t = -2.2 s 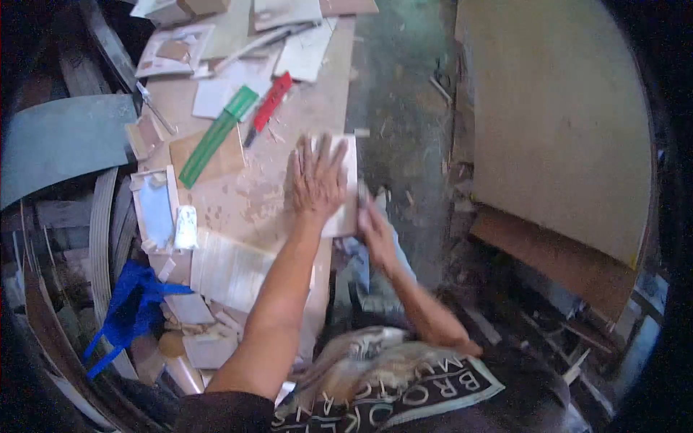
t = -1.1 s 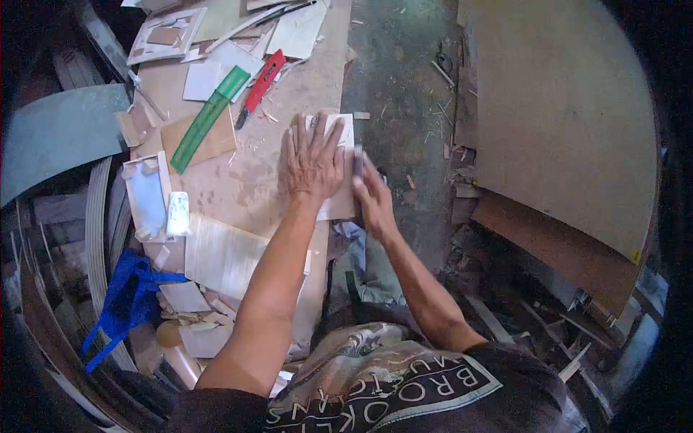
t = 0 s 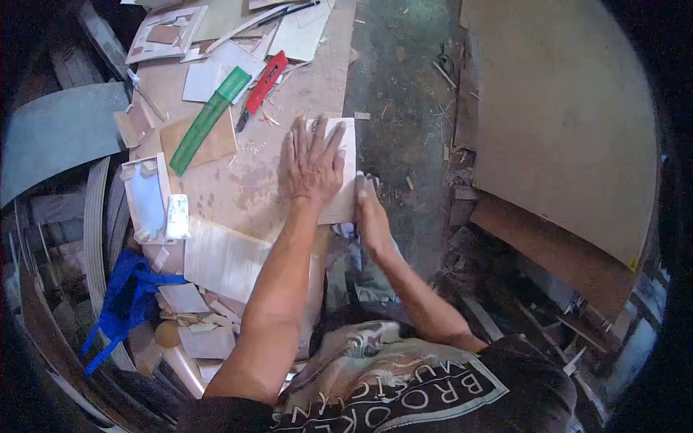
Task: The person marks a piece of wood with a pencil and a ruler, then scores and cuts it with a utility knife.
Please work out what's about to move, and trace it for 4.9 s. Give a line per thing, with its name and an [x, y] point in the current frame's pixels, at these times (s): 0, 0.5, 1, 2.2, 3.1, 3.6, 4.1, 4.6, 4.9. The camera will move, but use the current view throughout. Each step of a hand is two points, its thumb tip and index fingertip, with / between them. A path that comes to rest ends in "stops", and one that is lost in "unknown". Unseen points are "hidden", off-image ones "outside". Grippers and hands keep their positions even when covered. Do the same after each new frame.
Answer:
thin notched plywood panel: [331, 171] [330, 171] [331, 167] [329, 170] [332, 170] [332, 171] [332, 170] [326, 173] [312, 167]
gray rectangular sanding block: [361, 197] [360, 196] [366, 159] [359, 143] [360, 204] [360, 199] [360, 172] [410, 120] [292, 83]
left hand: [339, 154]/[341, 124] [338, 153]/[340, 125] [339, 147]/[339, 120] [340, 151]/[337, 124] [338, 148]/[336, 117] [338, 153]/[337, 121] [339, 153]/[330, 119] [340, 157]/[321, 125] [348, 161]/[302, 136]
right hand: [363, 192]/[366, 182] [367, 190]/[356, 190] [372, 147]/[361, 157] [362, 119]/[354, 122] [367, 174]/[363, 168] [365, 189]/[363, 175] [362, 173]/[360, 159] [403, 131]/[409, 110] [313, 99]/[290, 63]

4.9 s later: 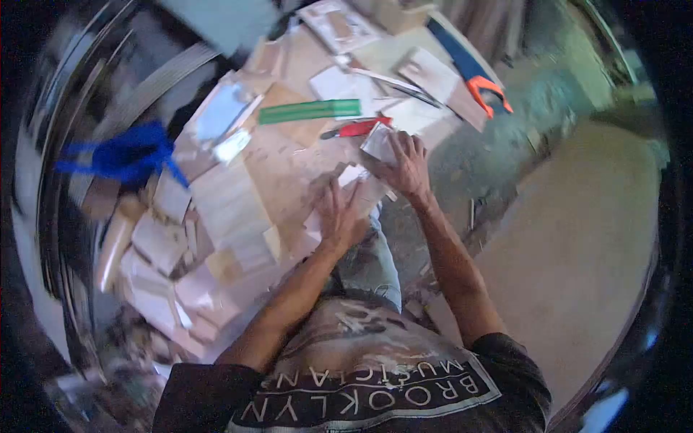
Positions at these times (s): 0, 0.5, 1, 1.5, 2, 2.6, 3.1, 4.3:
thin notched plywood panel: [346, 202] [357, 169] [329, 170] [310, 221] [240, 253] [237, 261] [206, 286] [226, 269]
left hand: [369, 218]/[358, 180] [351, 213]/[330, 168] [293, 210]/[277, 188] [255, 244]/[258, 225] [216, 281]/[204, 269] [219, 284]/[210, 274] [216, 313]/[210, 291] [220, 295]/[209, 288]
right hand: [383, 165]/[392, 133] [380, 151]/[370, 144] [380, 162]/[375, 140] [366, 230]/[372, 201] [286, 259]/[281, 230] [273, 265]/[275, 253] [223, 301]/[211, 281] [267, 275]/[230, 259]

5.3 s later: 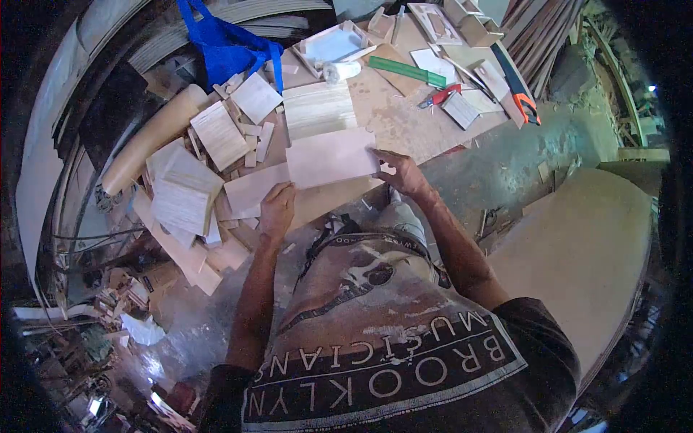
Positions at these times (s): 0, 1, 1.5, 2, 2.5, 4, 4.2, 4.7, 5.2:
left hand: [293, 191]/[293, 186] [296, 179]/[286, 163] [295, 180]/[288, 170] [297, 195]/[295, 184] stops

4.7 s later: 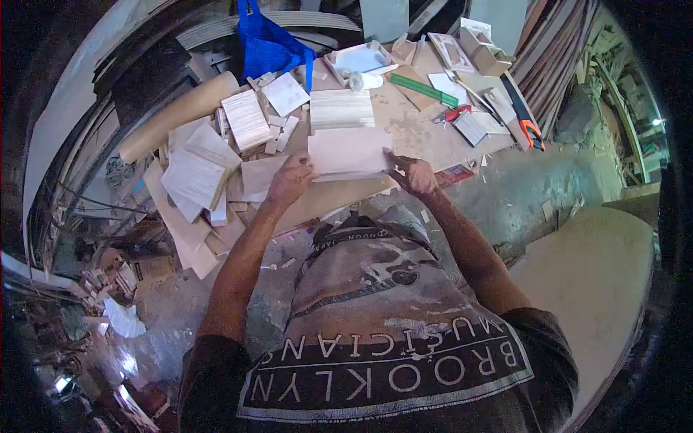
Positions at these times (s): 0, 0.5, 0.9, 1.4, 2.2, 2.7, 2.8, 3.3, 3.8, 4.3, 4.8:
left hand: [314, 176]/[310, 169] [308, 178]/[311, 170] [309, 178]/[311, 171] [308, 173]/[306, 167] [317, 162]/[308, 158] [317, 161]/[309, 154] [315, 164]/[309, 157] [325, 171]/[322, 153] [323, 177]/[316, 156] [338, 176]/[324, 154] [369, 167]/[335, 145]
right hand: [389, 173]/[386, 149] [387, 171]/[386, 148] [389, 172]/[386, 148] [390, 172]/[386, 148] [387, 170]/[386, 146] [394, 155]/[397, 147] [391, 157]/[394, 148] [392, 169]/[387, 155] [389, 173]/[385, 159] [391, 174]/[385, 158] [403, 163]/[398, 145]

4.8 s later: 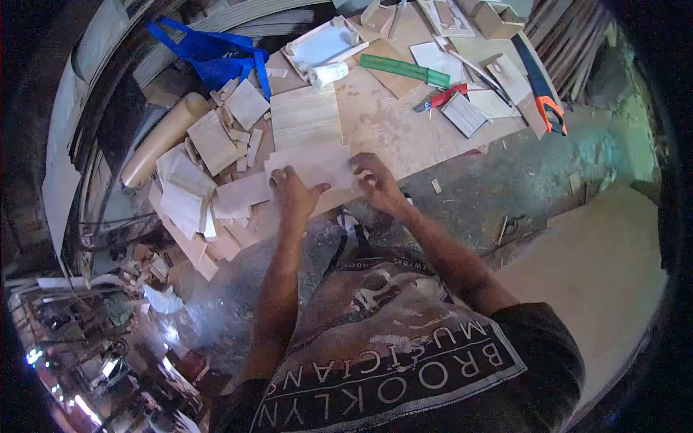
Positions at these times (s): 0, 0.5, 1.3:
left hand: [325, 187]/[288, 168] [330, 186]/[289, 162] [324, 188]/[303, 159]
right hand: [358, 186]/[352, 165] [358, 174]/[352, 162] [462, 118]/[465, 102]

